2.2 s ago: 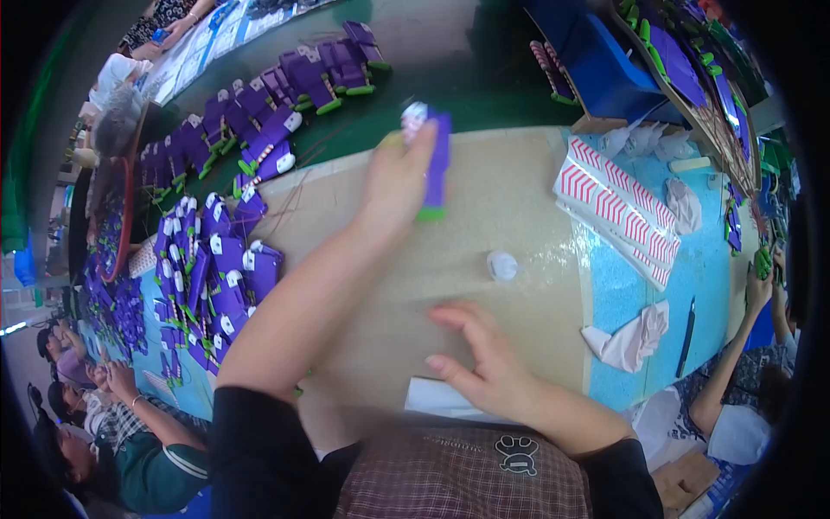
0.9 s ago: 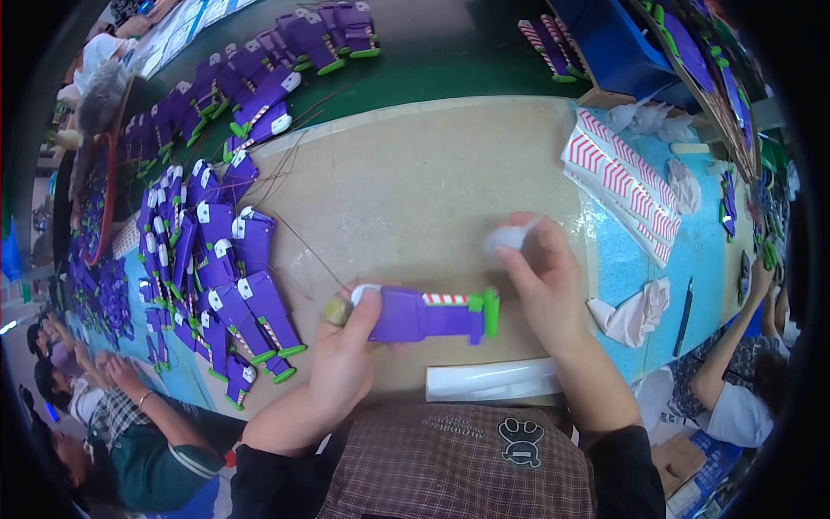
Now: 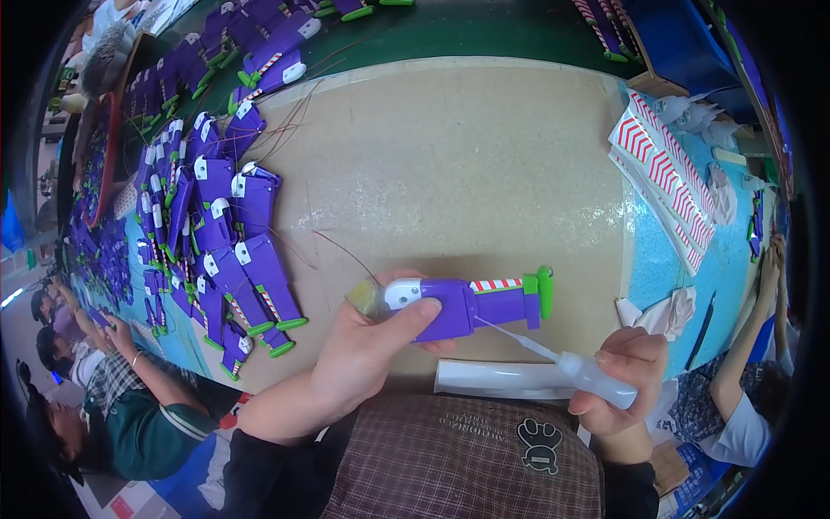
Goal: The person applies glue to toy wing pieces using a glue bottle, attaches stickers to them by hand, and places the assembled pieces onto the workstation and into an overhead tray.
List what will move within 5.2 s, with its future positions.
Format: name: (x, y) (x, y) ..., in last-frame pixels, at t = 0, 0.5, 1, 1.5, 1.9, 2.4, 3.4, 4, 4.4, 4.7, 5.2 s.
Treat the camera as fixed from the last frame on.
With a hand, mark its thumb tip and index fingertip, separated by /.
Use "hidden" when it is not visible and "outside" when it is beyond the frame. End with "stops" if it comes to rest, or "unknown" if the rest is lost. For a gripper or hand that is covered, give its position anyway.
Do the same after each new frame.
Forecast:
white glue bottle: (597, 380) (605, 362) (506, 187) stops
red chevron sticker strip with white backing: (506, 379) (506, 379) (506, 379) (506, 379) (506, 379) (362, 282) (415, 334) stops
purple toy wing: (464, 305) (459, 294) (466, 322) (472, 350) (444, 322) (465, 362) (491, 398) (481, 387) (461, 361) (426, 326) (521, 27)
left hand: (431, 306)/(430, 281) (428, 324)/(440, 322) (441, 297)/(447, 295) (461, 345)/(455, 314) (404, 308)/(393, 275) (423, 350)/(419, 305) (492, 403)/(502, 364) (496, 394)/(499, 358) (456, 352)/(469, 324) (449, 360)/(425, 281) outside/(516, 26)
right hand: (550, 412)/(601, 357) (553, 392)/(601, 339) (514, 355)/(541, 303) (466, 436)/(477, 390) outside (498, 362)/(501, 340) (541, 358)/(547, 348) (529, 353)/(542, 314) (497, 411)/(511, 384) (466, 345)/(466, 334) (455, 322)/(455, 315)

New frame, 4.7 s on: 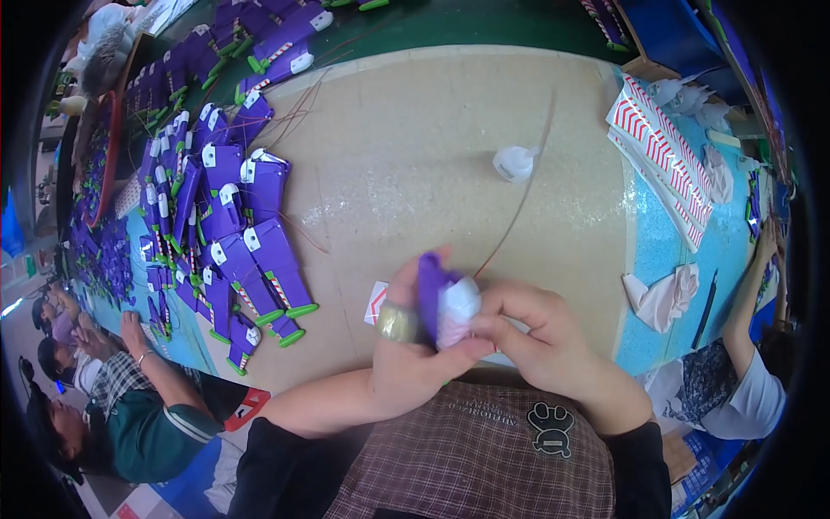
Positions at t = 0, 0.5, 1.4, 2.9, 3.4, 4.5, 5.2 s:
white glue bottle: (514, 163) (514, 163) (514, 163) (612, 345) (612, 356) (547, 215) (547, 215)
purple toy wing: (444, 301) (522, 21) (589, 23) (589, 23) (589, 23) hidden hidden
purple toy wing: hidden hidden (425, 313) (487, 285) (487, 272) (484, 319) (469, 321)
left hand: (469, 332)/(441, 256) outside/(516, 21) (422, 312)/(424, 272) (452, 288)/(446, 267) (457, 310)/(459, 293) (478, 312)/(478, 294) (468, 327)/(466, 296)
right hand: (482, 319)/(482, 309) (470, 299)/(469, 293) (460, 340)/(440, 300) (568, 386)/(614, 330) (563, 395)/(612, 343) (498, 354)/(504, 311) (484, 363)/(497, 277)

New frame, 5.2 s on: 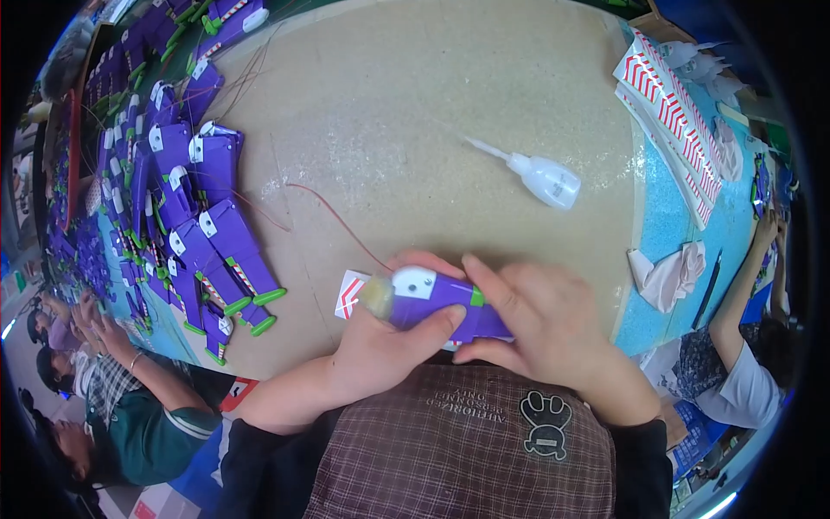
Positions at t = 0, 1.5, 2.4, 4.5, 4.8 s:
white glue bottle: (547, 180) (547, 180) (547, 180) (626, 342) (633, 353)
purple toy wing: (454, 306) (490, 356) (456, 139) hidden hidden
purple toy wing: hidden hidden hidden (482, 284) (468, 268)
left hand: (453, 312)/(451, 276) (506, 364)/(505, 323) (468, 109)/(478, 121) (435, 274)/(439, 253) (435, 278)/(430, 251)
right hand: (473, 352)/(487, 255) (529, 319)/(538, 287) (550, 252)/(524, 242) (580, 377)/(626, 317) (582, 391)/(628, 326)

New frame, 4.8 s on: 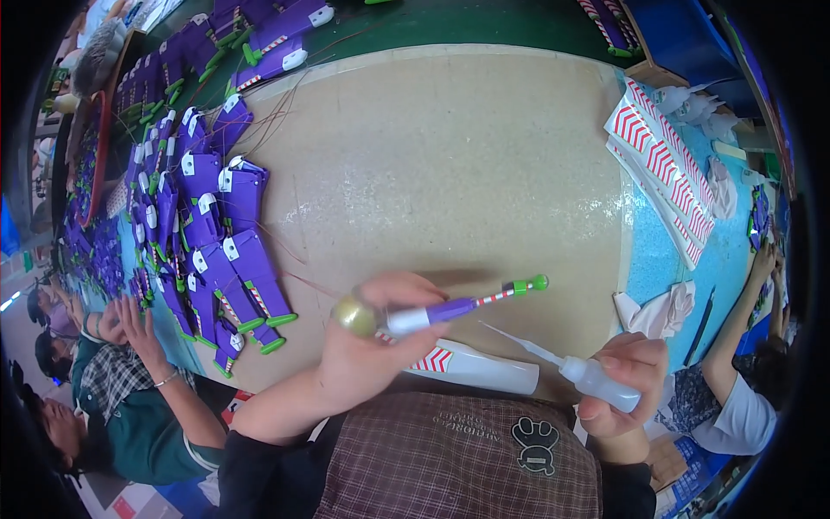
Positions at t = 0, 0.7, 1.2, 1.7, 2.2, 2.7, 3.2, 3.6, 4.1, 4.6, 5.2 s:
white glue bottle: (600, 384) (546, 207) stops
red chevron sticker strip with white backing: (460, 365) (460, 365) (460, 365) (437, 364) (416, 363) (457, 366) stops
purple toy wing: (462, 306) (463, 307) (469, 338) (438, 357) (402, 306) (478, 395) (474, 385) (430, 316) (487, 69) (599, 37) (599, 37)
purple toy wing: hidden hidden hidden hidden hidden hidden hidden hidden hidden (372, 21) (444, 324)
left hand: (432, 314)/(429, 290) (439, 290)/(448, 288) (469, 339)/(467, 308) (431, 348)/(435, 321) (364, 311)/(363, 280) (474, 407)/(486, 365) (472, 378)/(477, 352) (425, 318)/(426, 271) (494, 23)/(493, 56) outside (420, 292)/(427, 279)
right hand: (558, 418)/(603, 362) (554, 297)/(593, 258) (478, 373)/(491, 323) (457, 385)/(467, 324) (441, 377)/(439, 353) (523, 360)/(532, 352) (515, 351)/(523, 321) (463, 355)/(479, 341) (466, 318)/(458, 314) (468, 320)/(466, 297) (543, 263)/(559, 228)

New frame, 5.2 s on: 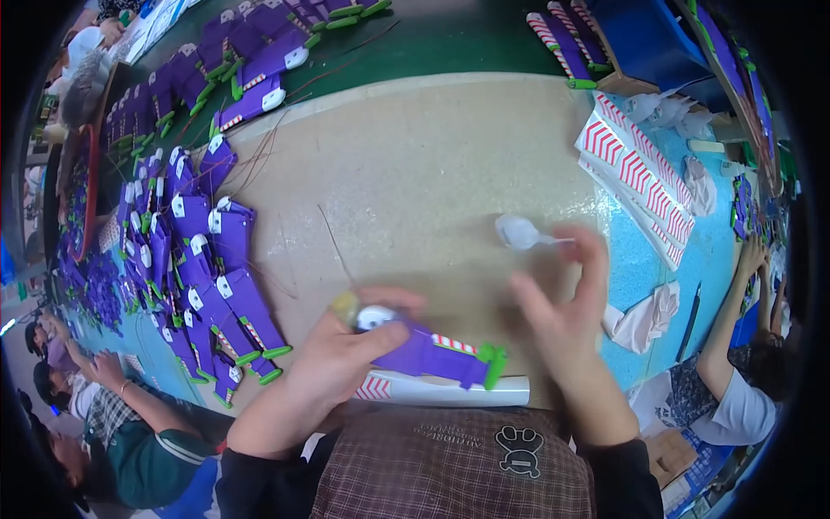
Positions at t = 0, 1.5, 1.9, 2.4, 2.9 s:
white glue bottle: (517, 232) (568, 400) (565, 401) (517, 229) (517, 229)
purple toy wing: (428, 350) (447, 328) (445, 328) (444, 346) (468, 371)
left hand: (403, 322)/(409, 308) (418, 336)/(411, 314) (411, 355)/(421, 358) (426, 346)/(426, 336) (462, 379)/(464, 344)
right hand: (521, 285)/(535, 250) (529, 441)/(572, 389) (530, 443)/(571, 389) (510, 364)/(542, 310) (485, 411)/(495, 364)

